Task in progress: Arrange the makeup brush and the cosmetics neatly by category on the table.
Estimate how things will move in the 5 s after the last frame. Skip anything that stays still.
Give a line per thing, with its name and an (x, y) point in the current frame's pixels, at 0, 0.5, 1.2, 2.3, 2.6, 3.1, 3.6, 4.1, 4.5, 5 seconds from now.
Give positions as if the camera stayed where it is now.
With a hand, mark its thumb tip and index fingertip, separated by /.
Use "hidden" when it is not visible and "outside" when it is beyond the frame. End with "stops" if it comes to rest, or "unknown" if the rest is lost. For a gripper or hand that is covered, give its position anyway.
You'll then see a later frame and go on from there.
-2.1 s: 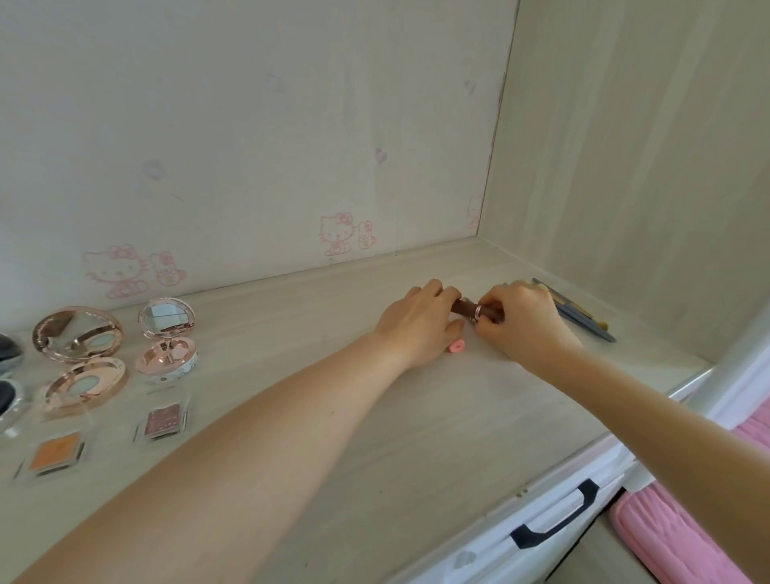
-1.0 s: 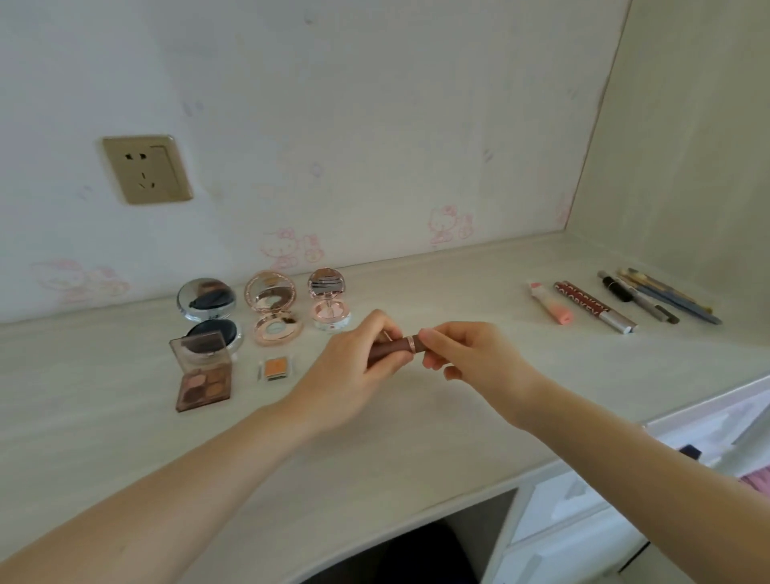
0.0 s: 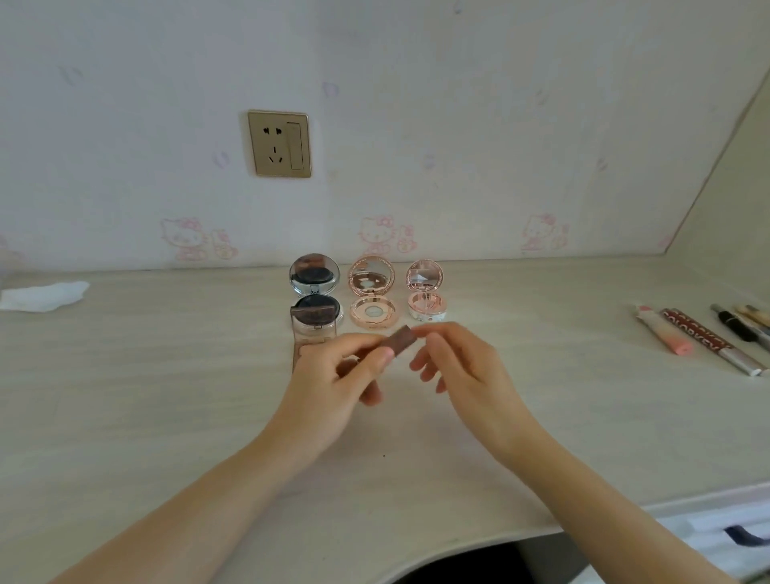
brown and rose-gold lipstick: (371, 356) (377, 379) (374, 383) (376, 354) (379, 348) (482, 278) (485, 267) (468, 282) stops
brown lipstick cap: (398, 341) (402, 378) (399, 378) (450, 351) (450, 349) (522, 295) (501, 275) (484, 289) stops
left hand: (386, 350)/(400, 343) (393, 386)/(388, 379) (394, 396)/(376, 380) (367, 362)/(390, 357) (395, 349)/(399, 357) (490, 274)/(488, 285) (485, 269)/(478, 270) (470, 285)/(463, 282) (468, 284)/(462, 282) (467, 272)/(461, 254)
right hand: (426, 339)/(408, 335) (405, 385)/(393, 364) (410, 378)/(396, 364) (458, 348)/(452, 317) (453, 344)/(445, 322) (525, 289)/(517, 277) (498, 277)/(503, 259) (479, 297)/(482, 284) (473, 296)/(477, 285) (516, 301)/(515, 285)

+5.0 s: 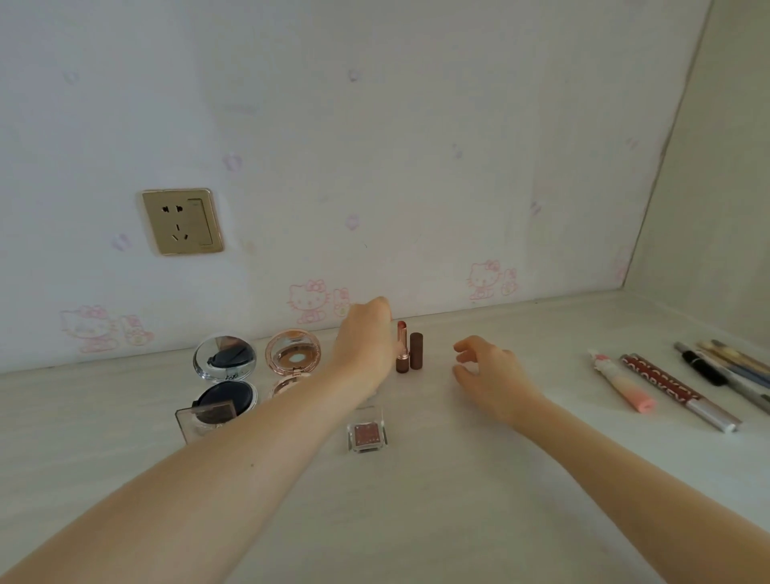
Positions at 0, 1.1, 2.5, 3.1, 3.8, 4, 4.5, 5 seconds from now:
black lipstick: (692, 359) (692, 359) (591, 332) (342, 450) (235, 518) (236, 518) (244, 523) (234, 520)
black lipstick cap: (711, 374) (711, 374) (625, 340) (373, 452) (266, 503) (263, 516) stops
left hand: (395, 339)/(387, 319) (691, 355)/(679, 337) (610, 339)/(612, 337) (347, 466)/(353, 450) (245, 533)/(248, 511) (228, 541)/(240, 522) (239, 538)/(238, 539) (235, 541)/(252, 496)
right hand: (456, 364)/(456, 345) (743, 375)/(740, 371) (644, 337)/(626, 338) (382, 431)/(369, 457) (269, 511)/(259, 490) (265, 527)/(256, 507) (260, 529)/(244, 503) (264, 529)/(248, 501)

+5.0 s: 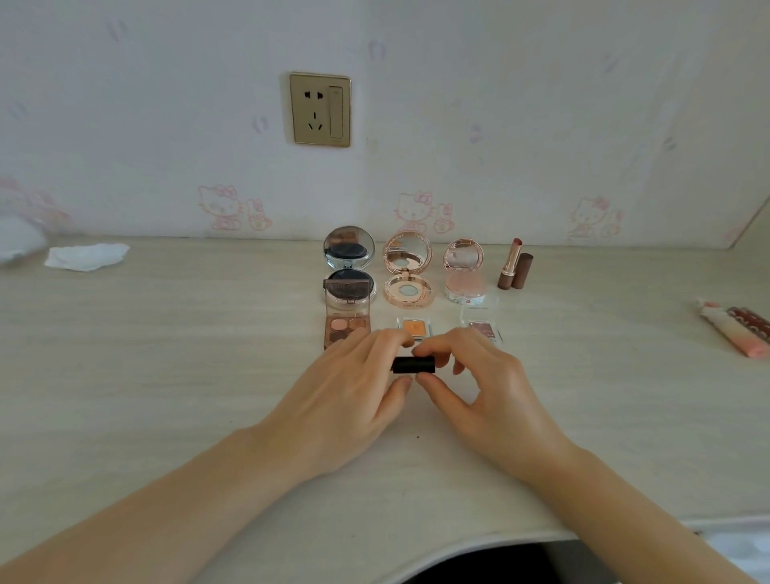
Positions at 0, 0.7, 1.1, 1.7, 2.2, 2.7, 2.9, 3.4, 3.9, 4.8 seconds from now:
black lipstick: (392, 365) (389, 344) (388, 329) (510, 299) (538, 259) (545, 269) (529, 288) (519, 289) stops
black lipstick cap: (416, 365) (468, 326) (475, 323) (588, 293) (571, 278) (564, 281) (548, 289) (535, 292) stops
left hand: (409, 374)/(412, 348) (390, 354)/(403, 343) (394, 342)/(394, 331) (503, 288)/(525, 293) (549, 257)/(543, 260) (554, 263)/(545, 270) (535, 277)/(530, 284) (517, 285)/(515, 288) (518, 280)/(509, 284) (664, 284)/(662, 275)
right hand: (422, 374)/(413, 350) (464, 336)/(466, 315) (479, 325)/(473, 306) (590, 297)/(578, 277) (569, 274)/(573, 263) (559, 278)/(562, 266) (543, 288)/(546, 283) (534, 296)/(534, 278) (534, 294)/(534, 281) (742, 358)/(731, 332)

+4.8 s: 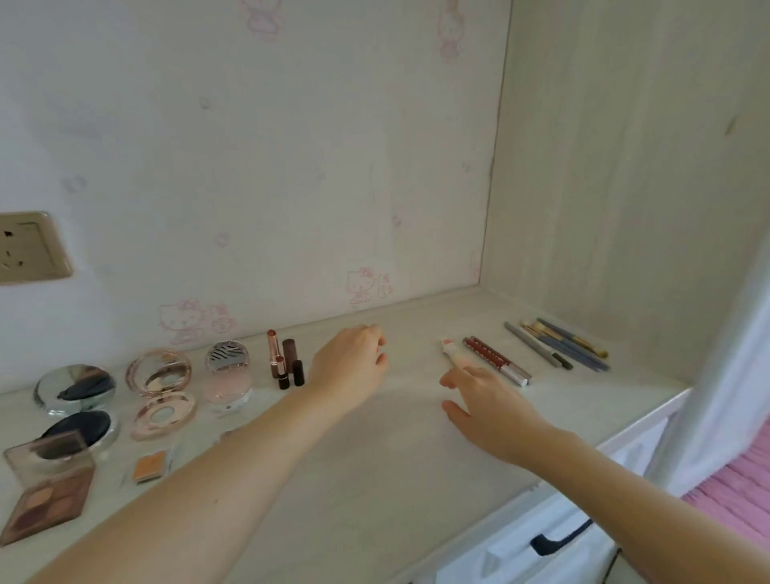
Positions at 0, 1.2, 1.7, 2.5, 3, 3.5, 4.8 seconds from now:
pink lip gloss with bunny cap: (454, 354) (462, 369) (453, 367) (395, 356) (260, 411) (98, 485) (81, 516)
left hand: (380, 346)/(383, 336) (471, 371)/(457, 363) (467, 368)/(457, 373) (391, 372)/(389, 354) (229, 401)/(234, 422) (94, 509)/(85, 488) (67, 547)/(46, 524)
right hand: (441, 393)/(438, 371) (478, 349)/(461, 330) (463, 360)/(452, 340) (404, 361)/(409, 356) (254, 426)/(260, 411) (89, 496)/(95, 484) (78, 535)/(84, 491)

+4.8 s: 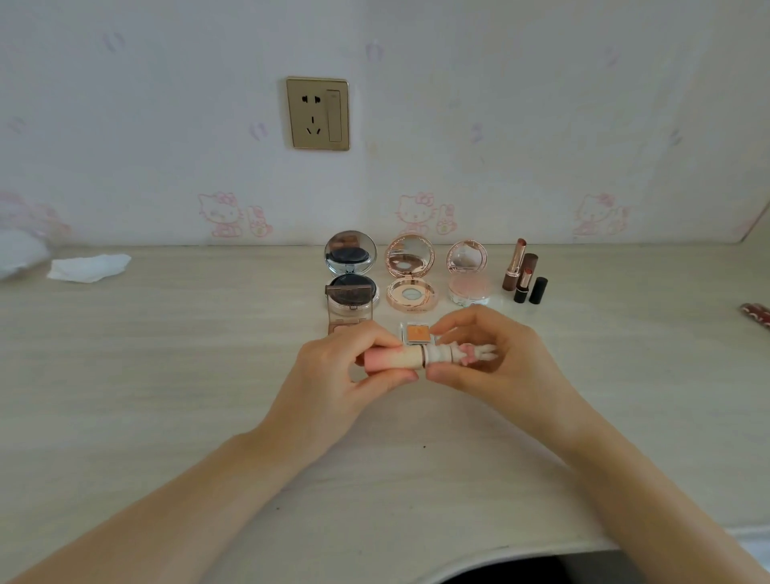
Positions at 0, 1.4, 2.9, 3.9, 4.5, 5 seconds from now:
pink lip gloss with bunny cap: (425, 355) (425, 353) (440, 335) (511, 352) (583, 360) (553, 352)
left hand: (417, 376)/(402, 352) (414, 373)/(403, 350) (409, 360)/(419, 348) (505, 417)/(526, 376) (598, 411)/(607, 385) (581, 389)/(583, 374)
right hand: (424, 370)/(432, 335) (427, 363)/(430, 340) (462, 330)/(463, 295) (517, 314)/(511, 293) (567, 329)/(553, 316) (527, 327)/(524, 320)

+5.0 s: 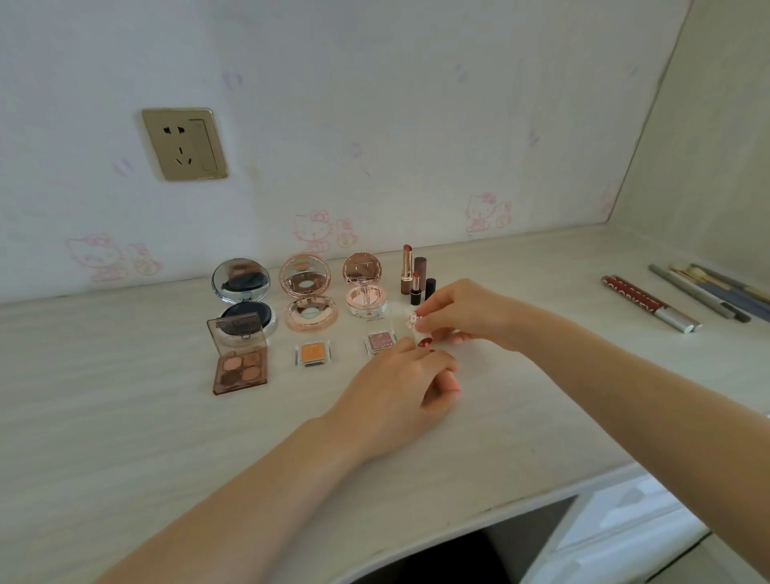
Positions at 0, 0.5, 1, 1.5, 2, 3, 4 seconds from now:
pink lip gloss with bunny cap: (430, 350) (423, 352) (423, 355) (453, 359) stops
red lip gloss with silver cap: (648, 303) (648, 303) (648, 303) (648, 303) (648, 303) (653, 309) (603, 274)
left hand: (456, 381)/(459, 366) (453, 387)/(458, 366) (451, 390)/(457, 369) (463, 347)/(471, 331) (582, 321)/(589, 318) (626, 293)/(644, 288) (587, 269)/(584, 266)
right hand: (414, 329)/(413, 322) (412, 330)/(411, 324) (418, 323)/(416, 327) (506, 321)/(501, 317) (667, 310)/(658, 308) (656, 309)/(660, 302) (626, 275)/(624, 279)

